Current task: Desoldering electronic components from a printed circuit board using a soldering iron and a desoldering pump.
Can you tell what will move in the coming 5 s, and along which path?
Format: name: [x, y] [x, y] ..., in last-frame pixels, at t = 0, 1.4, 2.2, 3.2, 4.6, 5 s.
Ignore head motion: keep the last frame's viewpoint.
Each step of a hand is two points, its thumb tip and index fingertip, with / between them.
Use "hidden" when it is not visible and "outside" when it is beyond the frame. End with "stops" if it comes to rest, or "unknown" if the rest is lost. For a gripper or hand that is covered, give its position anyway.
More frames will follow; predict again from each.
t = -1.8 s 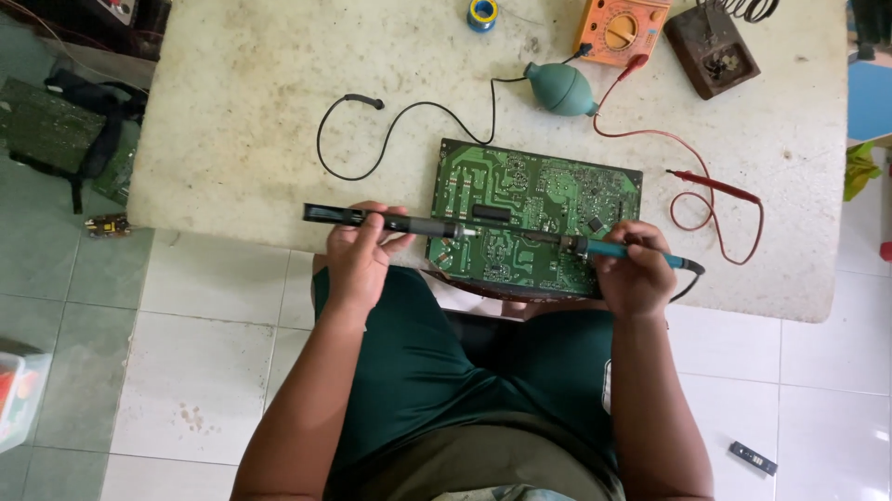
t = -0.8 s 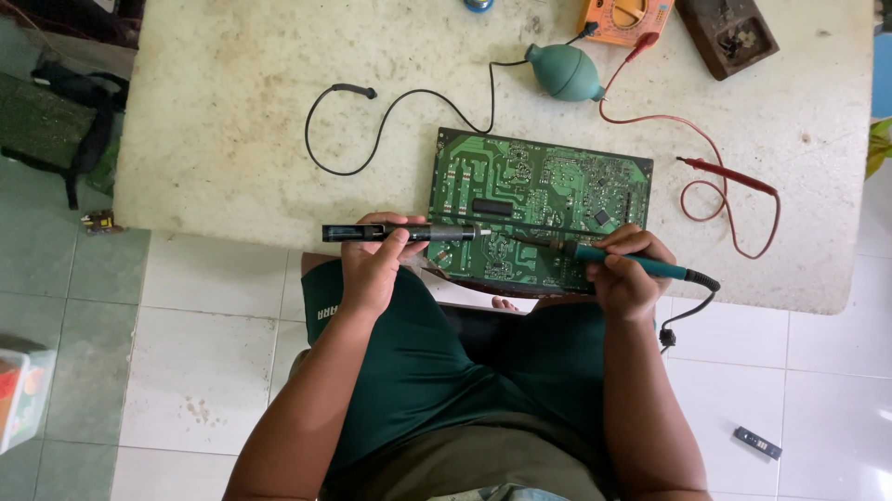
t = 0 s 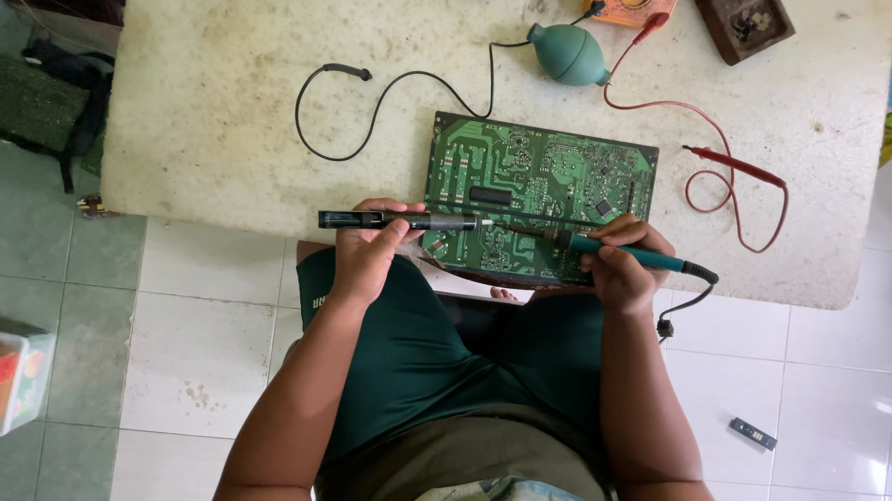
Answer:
black desoldering pump: [401, 220] [353, 213] [351, 262] [305, 236] [367, 203] [368, 204]
teal soldering iron: [594, 246] [600, 247] [600, 242] [600, 241] [562, 234] [563, 235]
left hand: [403, 220]/[400, 208] [342, 205]/[344, 201] [334, 292]/[378, 267] [342, 234]/[327, 230] [355, 198]/[366, 193] [356, 198]/[367, 193]
right hand: [602, 252]/[608, 249] [606, 250]/[610, 247] [608, 249]/[615, 244] [614, 253]/[619, 244] [562, 237]/[570, 234] [564, 240]/[574, 237]

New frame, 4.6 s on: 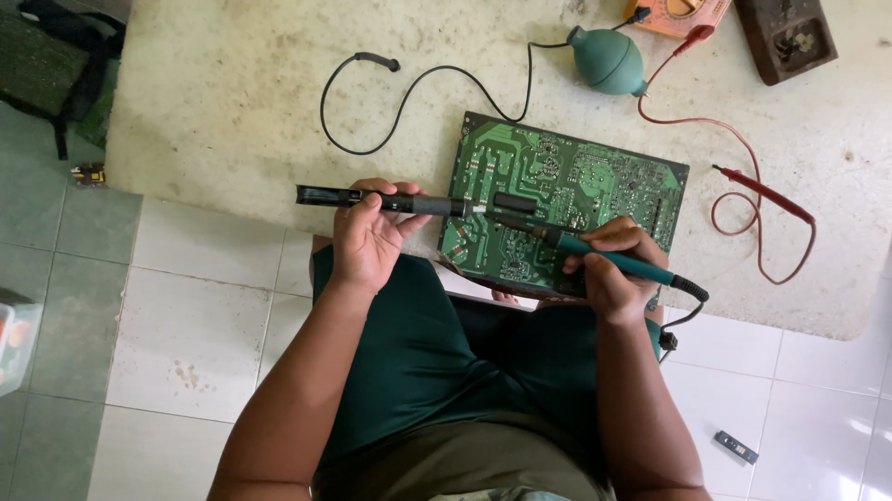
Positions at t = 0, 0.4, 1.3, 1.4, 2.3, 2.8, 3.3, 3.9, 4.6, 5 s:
black desoldering pump: [387, 202] [389, 203] [384, 208] [385, 206] [292, 202] [315, 236] [349, 217] [300, 207] [500, 233] [515, 225]
teal soldering iron: [587, 249] [588, 251] [586, 248] [587, 251] [589, 251] [590, 251] [588, 250] [699, 279] [661, 311] [655, 309]
left hand: [375, 196]/[387, 192] [377, 197]/[388, 192] [388, 200]/[395, 197] [390, 200]/[396, 195] [302, 192]/[305, 193] [263, 288]/[341, 248] [358, 219]/[371, 227] [332, 212]/[328, 196] [514, 227]/[515, 223] [534, 221]/[533, 217]
right hand: [587, 253]/[596, 250] [589, 256]/[598, 253] [588, 253]/[596, 250] [588, 254]/[596, 251] [591, 254]/[599, 251] [590, 254]/[598, 252] [589, 254]/[597, 251] [718, 297]/[721, 289] [672, 326]/[682, 318] [667, 324]/[674, 319]

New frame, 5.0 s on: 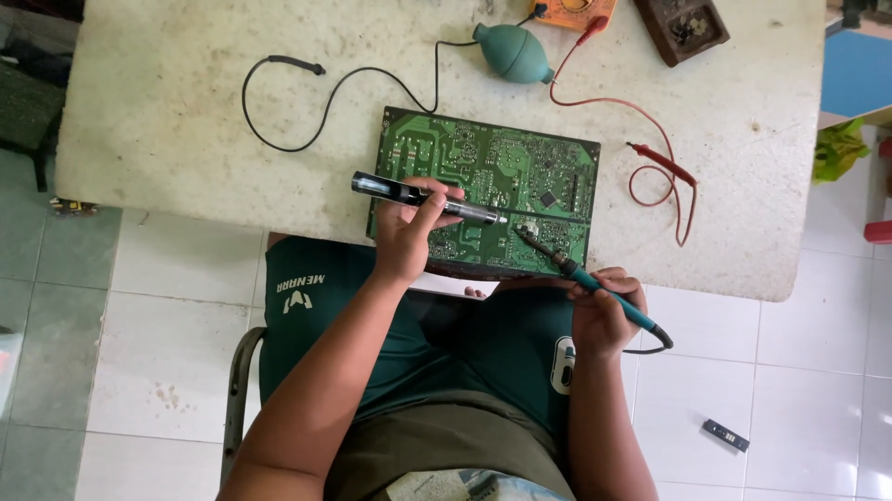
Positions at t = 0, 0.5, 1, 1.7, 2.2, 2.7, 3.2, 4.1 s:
black desoldering pump: [426, 199] [431, 201] [431, 202] [441, 207] [432, 201] [255, 191] [278, 190] [239, 193]
left hand: [441, 193]/[444, 191] [448, 198]/[450, 195] [448, 198]/[450, 195] [460, 208]/[462, 201] [443, 198]/[451, 197] [196, 195]/[272, 192] [238, 185]/[288, 191] [247, 175]/[247, 179]

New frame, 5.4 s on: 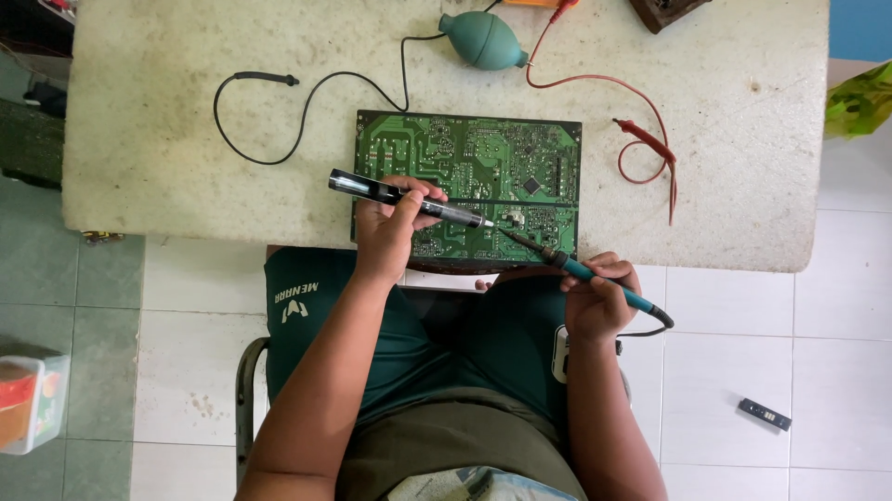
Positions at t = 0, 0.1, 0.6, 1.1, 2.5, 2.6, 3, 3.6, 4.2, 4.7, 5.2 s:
black desoldering pump: [408, 202] [410, 202] [418, 203] [409, 197] [255, 216] [258, 216] [240, 220] [405, 218] [474, 206] [488, 208] [483, 209]
teal soldering iron: [578, 270] [578, 270] [579, 270] [578, 269] [581, 269] [584, 269] [603, 286] [629, 286] [635, 291] stops
left hand: [417, 190]/[423, 192] [419, 191]/[425, 193] [430, 194]/[433, 197] [421, 187]/[428, 191] [244, 211]/[270, 215] [253, 211]/[273, 216] [267, 205]/[267, 210] [404, 206]/[405, 205] [487, 198]/[487, 197] [501, 199]/[501, 198] [495, 199]/[495, 200]
right hand: [594, 282]/[600, 277] [594, 283]/[600, 279] [595, 283]/[599, 279] [594, 282]/[600, 278] [597, 280]/[601, 277] [598, 280]/[602, 277] [620, 300]/[620, 293] [629, 291]/[639, 292] [641, 304]/[652, 305] stops

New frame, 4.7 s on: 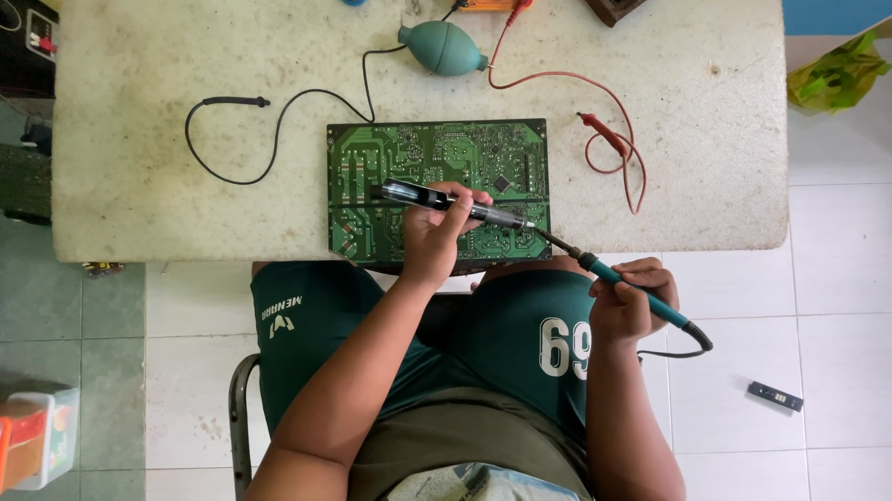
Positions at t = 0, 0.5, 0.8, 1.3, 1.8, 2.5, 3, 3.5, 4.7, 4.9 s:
black desoldering pump: [456, 206] [451, 208] [451, 209] [437, 210] [202, 229] [224, 220] [211, 224] [251, 224] [404, 207] [404, 208]
teal soldering iron: [615, 280] [614, 278] [613, 278] [613, 276] [614, 277] [613, 275] [615, 278] [591, 277] stops
left hand: [467, 197]/[468, 196] [462, 197]/[463, 198] [464, 198]/[463, 199] [445, 197]/[449, 200] [114, 249]/[218, 234] [179, 215]/[233, 225] [225, 216]/[221, 214] [247, 211]/[244, 210] [412, 201]/[413, 200] [412, 201]/[413, 199]
right hand: [619, 289]/[629, 288] [619, 289]/[630, 288] [620, 290]/[631, 289] [621, 289]/[631, 288] [625, 289]/[628, 287] [624, 288]/[633, 288] [625, 292]/[635, 291] [600, 288]/[608, 284] [594, 279]/[603, 278] [594, 280]/[603, 279]

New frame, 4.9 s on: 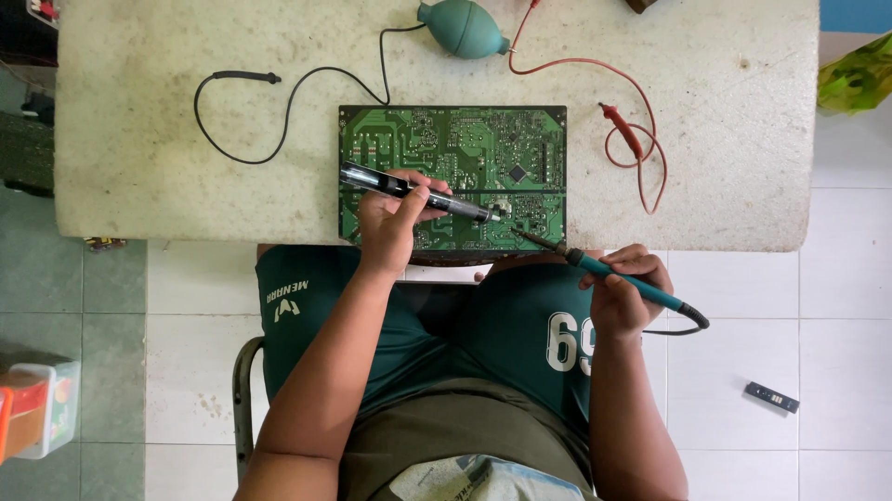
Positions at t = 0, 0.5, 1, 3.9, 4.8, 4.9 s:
black desoldering pump: [417, 193] [416, 194] [428, 201] hidden [236, 205] [213, 196]
teal soldering iron: [604, 270] [602, 271] [600, 271] [627, 258] [619, 257] [619, 258]
right hand: [607, 275]/[616, 274] [605, 275]/[614, 275] [603, 277]/[613, 276] [643, 271]/[643, 267] [635, 276]/[642, 262] [633, 276]/[639, 263]

